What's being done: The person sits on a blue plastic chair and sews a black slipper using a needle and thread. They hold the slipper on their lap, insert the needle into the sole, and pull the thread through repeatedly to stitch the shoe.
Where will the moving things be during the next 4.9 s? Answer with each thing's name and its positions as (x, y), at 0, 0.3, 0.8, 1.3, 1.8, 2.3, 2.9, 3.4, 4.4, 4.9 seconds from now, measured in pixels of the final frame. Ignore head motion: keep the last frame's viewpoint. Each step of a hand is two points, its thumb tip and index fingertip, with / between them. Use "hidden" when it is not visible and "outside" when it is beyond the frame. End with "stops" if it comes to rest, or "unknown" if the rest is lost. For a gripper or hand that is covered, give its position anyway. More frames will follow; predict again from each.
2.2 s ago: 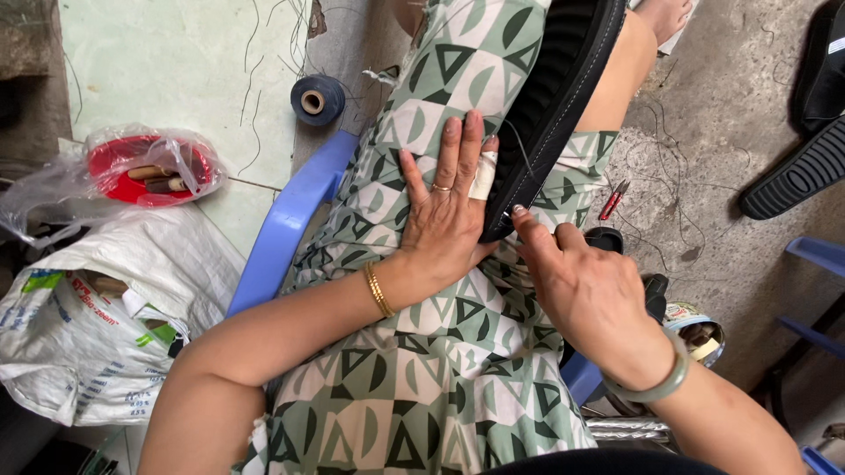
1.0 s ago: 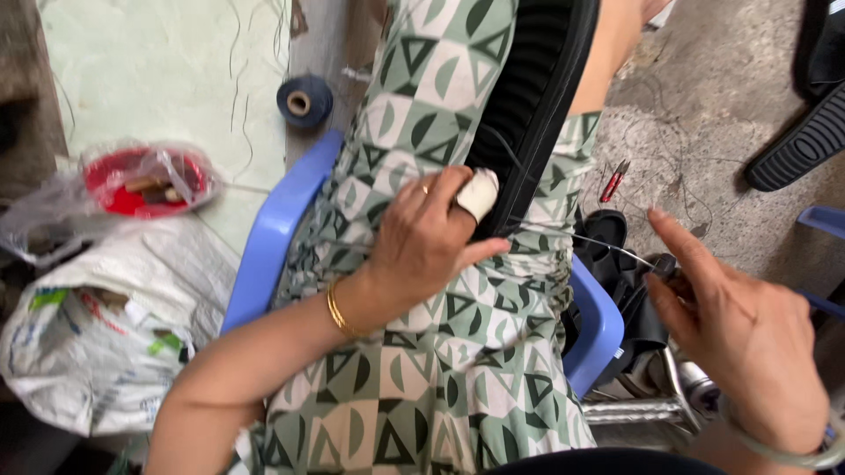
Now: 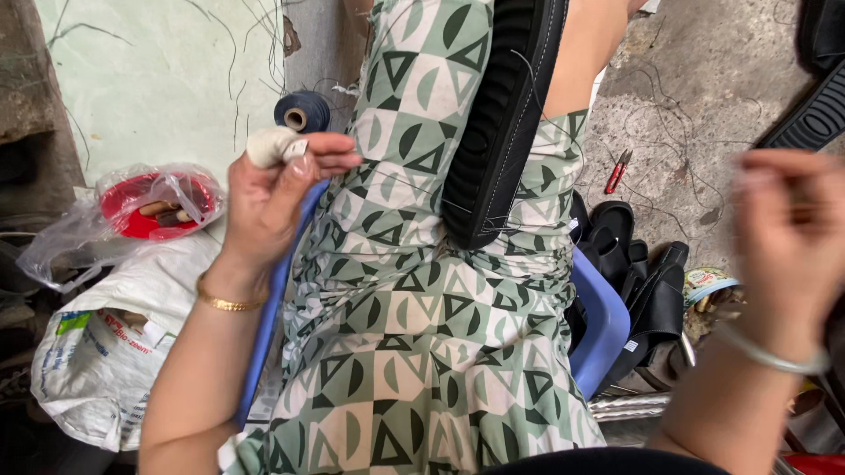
black slipper with white stitching: (502, 119) (502, 119) (502, 119) (502, 119) (514, 121) (516, 108) (514, 106) (515, 98) (524, 132) (483, 175)
wooden-handled sewing awl: (797, 201) (732, 209) (631, 223) (710, 235) (546, 233) (513, 223) (516, 224) (576, 233) hidden hidden
length of dark sewing thread: (429, 195) (427, 199) (426, 187) (417, 182) (537, 51) (537, 51) (513, 51) (522, 221) (615, 316) (421, 292)
left hand: (309, 168)/(336, 154) (301, 155)/(316, 170) (264, 42)/(276, 65) (295, 103)/(261, 76) (506, 245)/(466, 145) (500, 245)/(461, 148) (455, 287)/(464, 285) (497, 253)/(453, 218) (480, 285)/(456, 210) (409, 337)/(399, 328)
right hand: (680, 191)/(675, 179) (589, 217)/(587, 218) (605, 223)/(610, 244) (660, 222)/(674, 186) (543, 256)/(512, 205) (520, 236)/(505, 178) (514, 241)/(513, 192) (579, 255)/(553, 195) (632, 365)/(610, 359) (531, 318)/(520, 285)

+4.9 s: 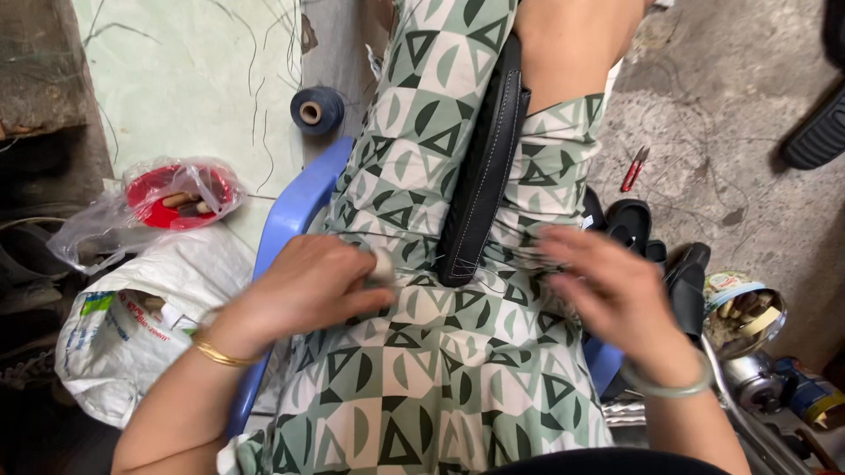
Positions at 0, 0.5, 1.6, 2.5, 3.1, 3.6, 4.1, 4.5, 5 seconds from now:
wooden-handled sewing awl: hidden (538, 263) (525, 267) (487, 257) (486, 254) (487, 259) (500, 267) (540, 335) (523, 270)
length of dark sewing thread: (422, 270) (424, 218) (433, 245) (441, 239) (435, 233) (444, 239) (448, 250) (486, 307) (431, 236)
left hand: (410, 315)/(401, 307) outside/(353, 32) (449, 303)/(474, 175) (434, 261)/(431, 252) (426, 245)/(419, 243) (426, 281)/(398, 295) (445, 273)/(438, 233) (460, 305)/(407, 304) (389, 226)/(365, 240)
right hand: (532, 297)/(520, 263) (515, 258)/(541, 277) (550, 285)/(481, 251) (491, 275)/(483, 233) (492, 272)/(478, 237) (488, 271)/(483, 232) (498, 282)/(484, 234) (554, 334)/(537, 336) (493, 280)/(500, 269)

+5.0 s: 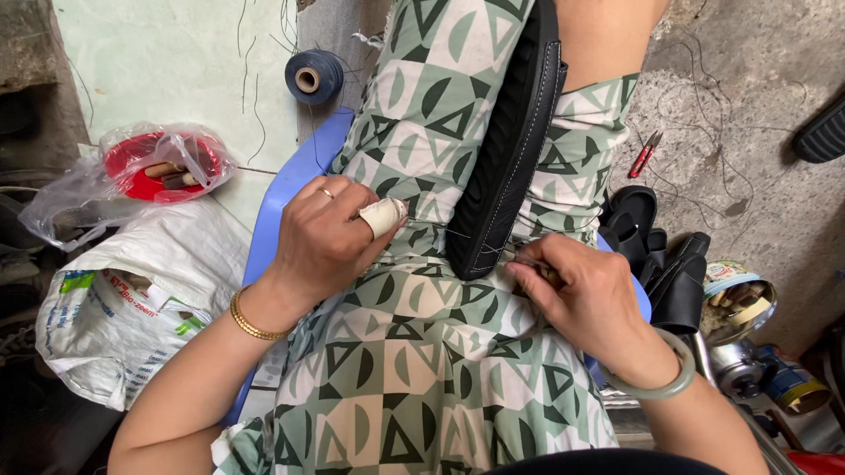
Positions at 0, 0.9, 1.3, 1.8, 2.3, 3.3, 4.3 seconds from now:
wooden-handled sewing awl: (544, 270) (579, 264) (598, 260) (552, 269) (543, 260) (526, 246) (600, 350)
length of dark sewing thread: (449, 231) (439, 227) (440, 214) (443, 222) (443, 222) (476, 248) (446, 230)
left hand: (402, 217)/(374, 231) (369, 181)/(401, 173) (331, 34)/(330, 72) (409, 219)/(405, 110) (464, 296)/(500, 157) (469, 321)/(449, 316) (390, 239)/(377, 196)

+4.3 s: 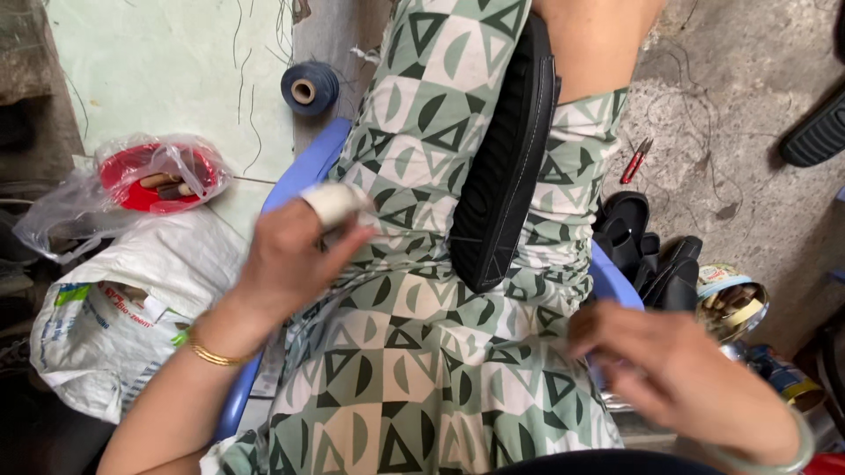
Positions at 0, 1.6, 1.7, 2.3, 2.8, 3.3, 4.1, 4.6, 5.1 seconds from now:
black slipper with white stitching: (510, 152) (510, 152) (510, 152) (533, 132) (540, 122) (531, 135) (522, 140) stops
wooden-handled sewing awl: (597, 354) (577, 251) (621, 240) (547, 268) (521, 239) (525, 249) (606, 273) (535, 261) (592, 259)
length of dark sewing thread: (442, 237) (443, 202) (455, 187) (466, 226) (466, 226) (490, 231) (474, 235) (471, 221) (468, 209)
right hand: (597, 351)/(577, 353) (545, 249)/(562, 268) (598, 246)/(620, 225) (543, 286)/(521, 242) (509, 259)/(514, 232) (521, 263)/(524, 219) (571, 285)/(581, 288) (538, 264)/(533, 258) (584, 272)/(608, 228)

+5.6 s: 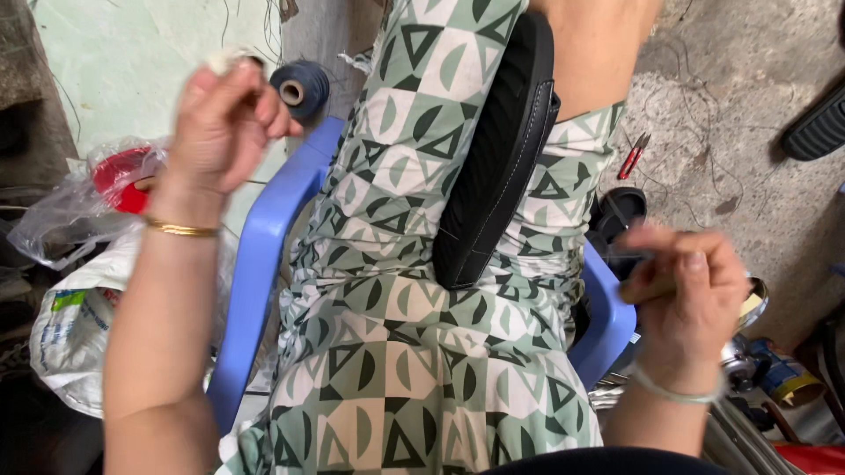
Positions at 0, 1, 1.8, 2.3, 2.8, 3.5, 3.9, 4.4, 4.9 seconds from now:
black slipper with white stitching: (502, 152) (520, 150) (521, 144) (512, 144) (514, 152) (512, 148) (512, 145) (505, 160) (505, 160)
wooden-handled sewing awl: (650, 288) (537, 272) (524, 264) (502, 253) (505, 258) (501, 259) (572, 283) (555, 274) hidden
length of dark sewing thread: (442, 227) (449, 245) (449, 245) (449, 245) (464, 237) (473, 244) (526, 265) (454, 248) (427, 233)
left hand: (269, 83)/(265, 109) (460, 302)/(508, 175) (474, 292)/(456, 217) (464, 288)/(467, 195) (446, 264)/(436, 256) (465, 274)/(455, 276) (484, 287)/(459, 225) (425, 255)/(385, 263) (308, 167)/(332, 150)
right hand: (677, 271)/(677, 280) (537, 291)/(504, 250) (523, 278)/(514, 227) (501, 275)/(509, 227) (507, 269)/(503, 230) (506, 267)/(489, 227) (571, 301)/(550, 240) (531, 278)/(532, 269) unknown

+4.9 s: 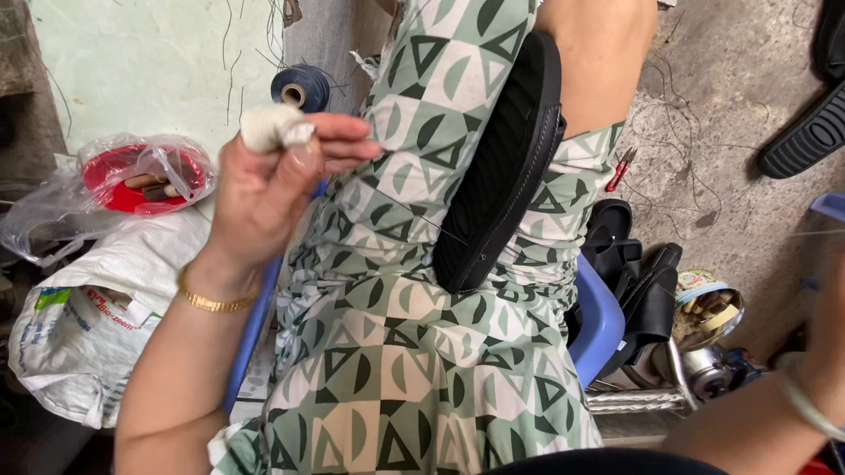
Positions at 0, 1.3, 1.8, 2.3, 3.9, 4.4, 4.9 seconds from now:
black slipper with white stitching: (504, 161) (504, 161) (522, 156) (517, 159) (508, 165) stops
wooden-handled sewing awl: hidden (555, 276) (555, 271) (514, 255) hidden (594, 312) (581, 292)
length of dark sewing thread: (442, 230) (458, 238) (458, 238) (458, 238) (455, 228) (460, 210) (432, 206)
left hand: (330, 163)/(352, 148) (462, 269)/(481, 155) (463, 290)/(510, 170) (447, 265)/(468, 208) (340, 182)/(325, 180) (367, 9)/(360, 58) (376, 157)/(359, 75)

